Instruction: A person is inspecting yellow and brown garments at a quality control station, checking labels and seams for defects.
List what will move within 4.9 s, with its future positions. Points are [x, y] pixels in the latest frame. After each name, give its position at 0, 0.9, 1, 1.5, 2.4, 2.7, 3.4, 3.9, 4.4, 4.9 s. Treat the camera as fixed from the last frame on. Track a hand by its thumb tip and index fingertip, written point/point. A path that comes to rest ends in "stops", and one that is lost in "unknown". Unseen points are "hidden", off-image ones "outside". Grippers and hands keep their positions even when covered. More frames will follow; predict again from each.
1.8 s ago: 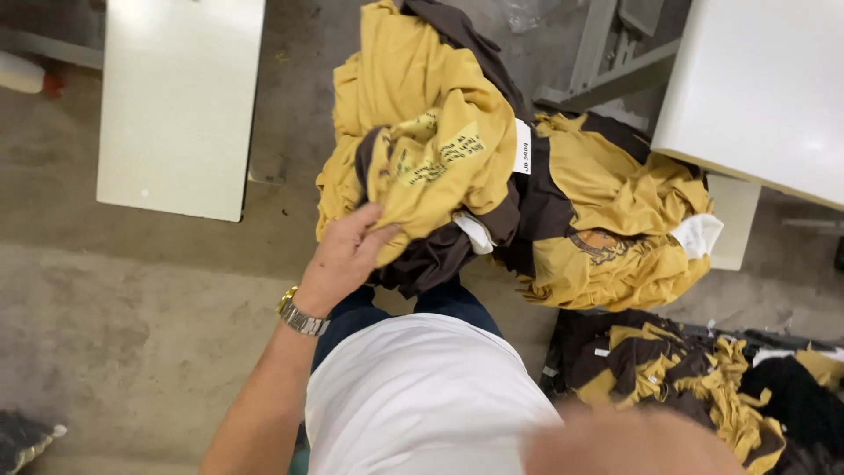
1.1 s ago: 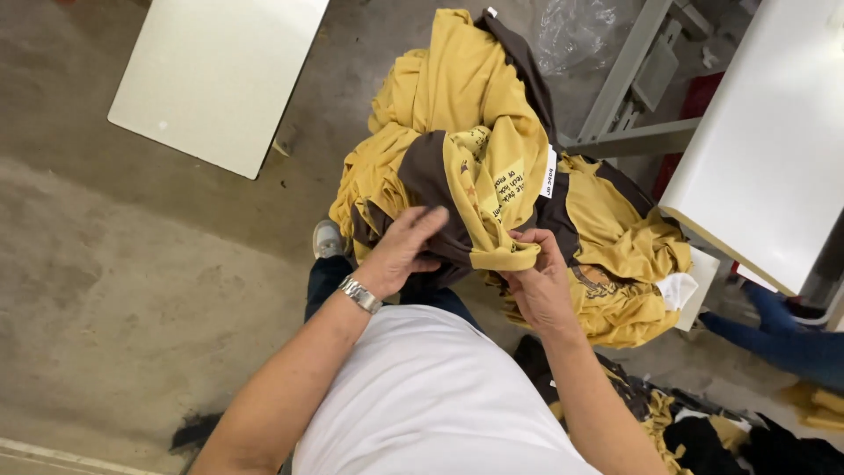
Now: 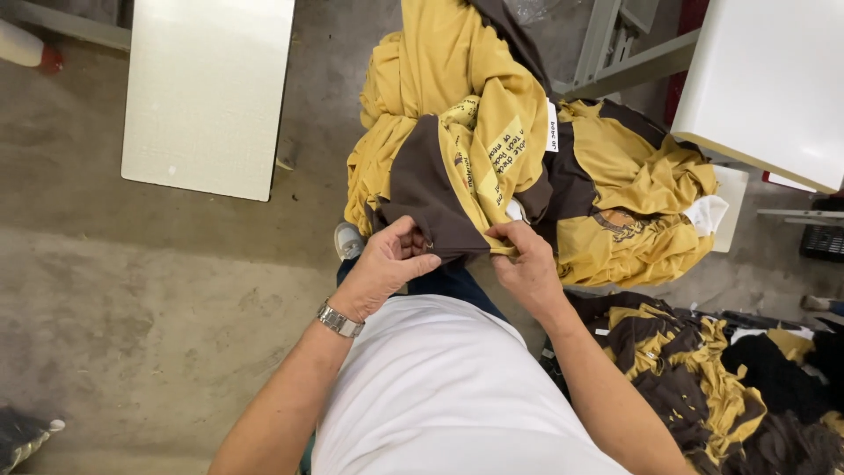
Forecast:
yellow and brown shirt with handwritten tape notes: [472, 172] [495, 167] [497, 169] [492, 167] [495, 144] [480, 155] [490, 143] [480, 146] [492, 144] [498, 141]
left hand: [445, 260]/[437, 228] [451, 238]/[451, 240] [471, 252]/[464, 238] [434, 232]/[439, 222] [394, 154]/[392, 142] [420, 161]/[419, 145] [455, 182]/[439, 138] [468, 199]/[458, 171] [472, 221]/[463, 197] [466, 189]/[462, 193]
right hand: [495, 255]/[488, 234] [481, 224]/[491, 231] [477, 219]/[487, 228] [475, 248]/[477, 235] [503, 237]/[506, 237] [470, 247]/[472, 241] [545, 227]/[541, 213] [473, 234]/[477, 230] [488, 225]/[488, 218] [492, 211]/[489, 210]

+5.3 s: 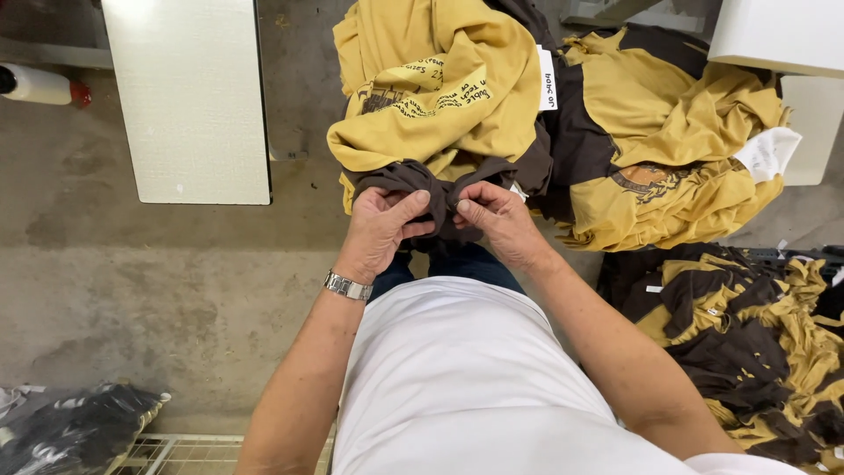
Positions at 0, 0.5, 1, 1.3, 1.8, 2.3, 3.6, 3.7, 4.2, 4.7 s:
yellow and brown shirt with handwritten tape notes: [446, 124] [445, 122] [444, 127] [443, 126] [441, 128] [442, 129] [433, 133] [440, 138] [438, 153] [437, 177]
left hand: [426, 197]/[419, 180] [419, 159]/[428, 187] [422, 176]/[432, 197] [415, 176]/[426, 206] [422, 185]/[424, 215] [422, 192]/[427, 214] [398, 228]/[416, 201] [414, 250]/[440, 241] [421, 281]/[439, 283] [403, 266]/[411, 282]
right hand: [459, 201]/[460, 201] [465, 204]/[462, 194] [440, 207]/[441, 202] [442, 213]/[438, 215] [435, 218]/[436, 217] [435, 220]/[435, 219] [441, 178]/[443, 181] [413, 206]/[427, 190] [461, 253]/[401, 238] [437, 267]/[431, 268]

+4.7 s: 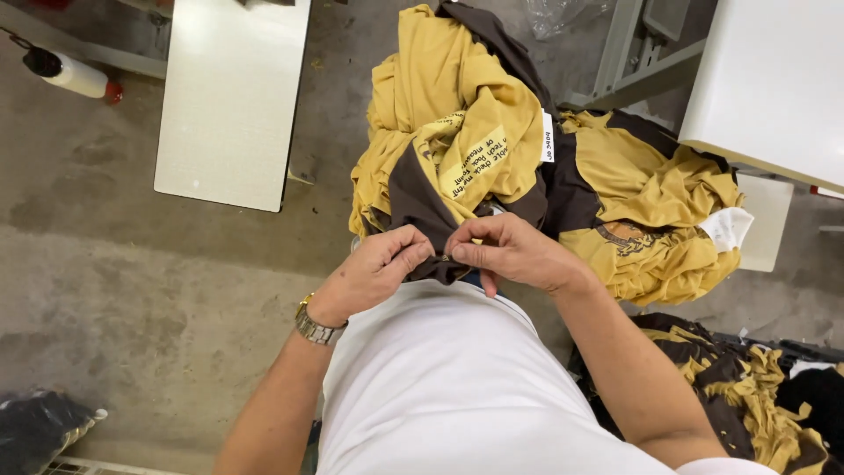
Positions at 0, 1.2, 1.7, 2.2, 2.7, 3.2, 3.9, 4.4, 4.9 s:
left hand: [424, 247]/[428, 264] [425, 257]/[428, 260] [438, 253]/[447, 250] [425, 272]/[431, 281] [411, 247]/[421, 243] [407, 231]/[402, 234] [417, 232]/[410, 212] [409, 226]/[409, 220] [420, 230]/[410, 206]
right hand: [453, 253]/[447, 255] [457, 267]/[453, 258] [465, 262]/[455, 254] [451, 268]/[438, 259] [445, 214]/[446, 193] [431, 245]/[418, 236] [432, 238]/[428, 225] [436, 241]/[425, 233] [432, 237]/[431, 229]

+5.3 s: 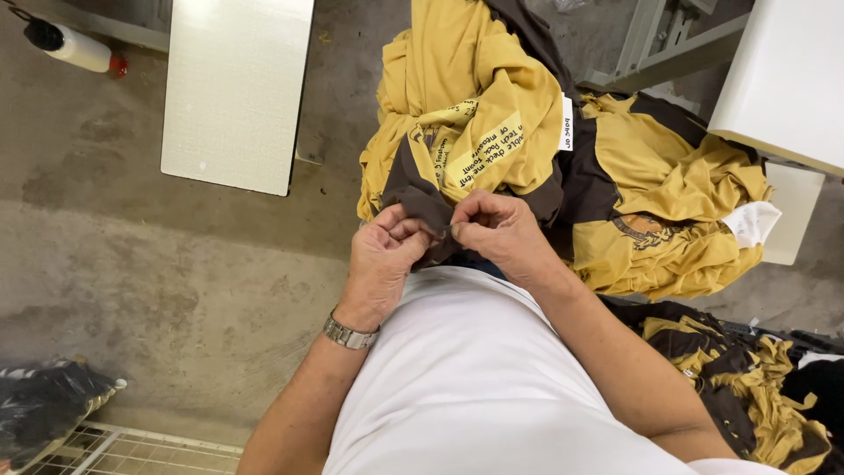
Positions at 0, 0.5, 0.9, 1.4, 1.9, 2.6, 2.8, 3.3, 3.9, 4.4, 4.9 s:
left hand: [434, 234]/[424, 204] [445, 237]/[423, 199] [437, 235]/[417, 198] [440, 241]/[426, 209] [443, 244]/[428, 215] [440, 243]/[422, 214] [432, 236]/[418, 214] [457, 255]/[451, 244] [450, 251]/[440, 241] [448, 254]/[444, 240] [433, 246]/[437, 238]
right hand: [454, 229]/[455, 224] [452, 237]/[454, 226] [452, 240]/[451, 231] [450, 240]/[450, 235] [450, 244]/[451, 238] [455, 254]/[453, 244] [458, 248]/[455, 238] [458, 241]/[454, 230] [459, 246]/[454, 235] [459, 232]/[461, 236] [468, 230]/[458, 215]

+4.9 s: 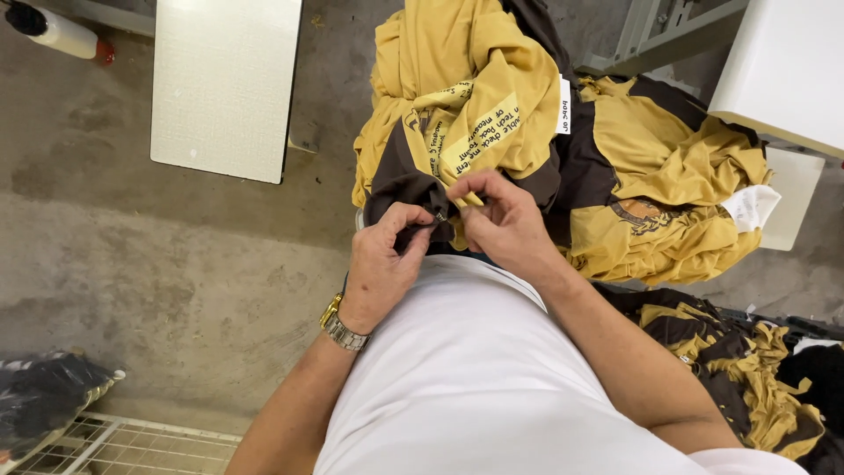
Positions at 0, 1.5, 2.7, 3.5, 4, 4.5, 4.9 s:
yellow and brown shirt with handwritten tape notes: [468, 150] [471, 157] [469, 156] [469, 155] [470, 156] [480, 146] [499, 145]
left hand: [426, 229]/[430, 220] [425, 225]/[425, 213] [451, 237]/[447, 224] [420, 234]/[418, 253] [446, 238]/[453, 235] [451, 252]/[475, 205] [489, 211]/[503, 158]
right hand: [462, 212]/[451, 196] [447, 225]/[441, 217] [458, 223]/[450, 214] [462, 239]/[457, 235] [471, 220]/[461, 209] [465, 238]/[478, 213] [517, 223]/[494, 213]

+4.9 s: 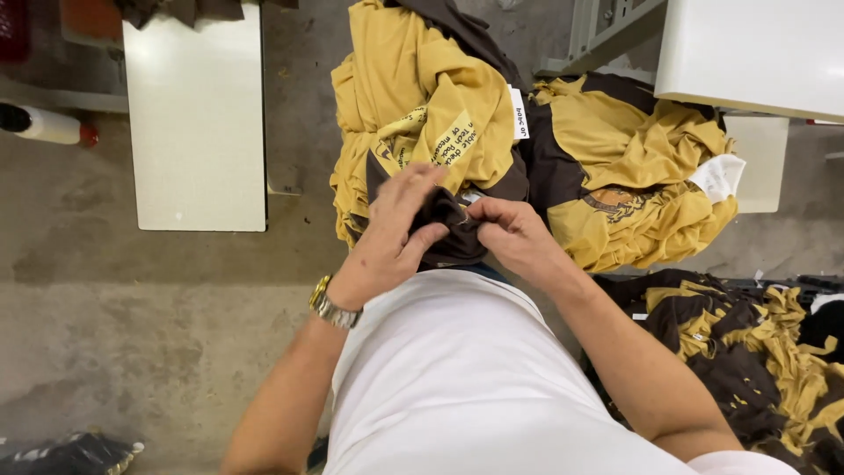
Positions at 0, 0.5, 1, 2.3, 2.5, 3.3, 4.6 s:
left hand: [445, 226]/[447, 175] [458, 228]/[464, 226] [455, 236]/[447, 224] [426, 212]/[428, 220] [419, 208]/[422, 205] [401, 224]/[410, 225] [406, 224]/[413, 218]
right hand: [477, 233]/[453, 227] [483, 223]/[468, 218] [467, 235]/[461, 221] [451, 219]/[449, 201] [432, 239]/[420, 213] [442, 222]/[435, 216] [442, 230]/[436, 223]

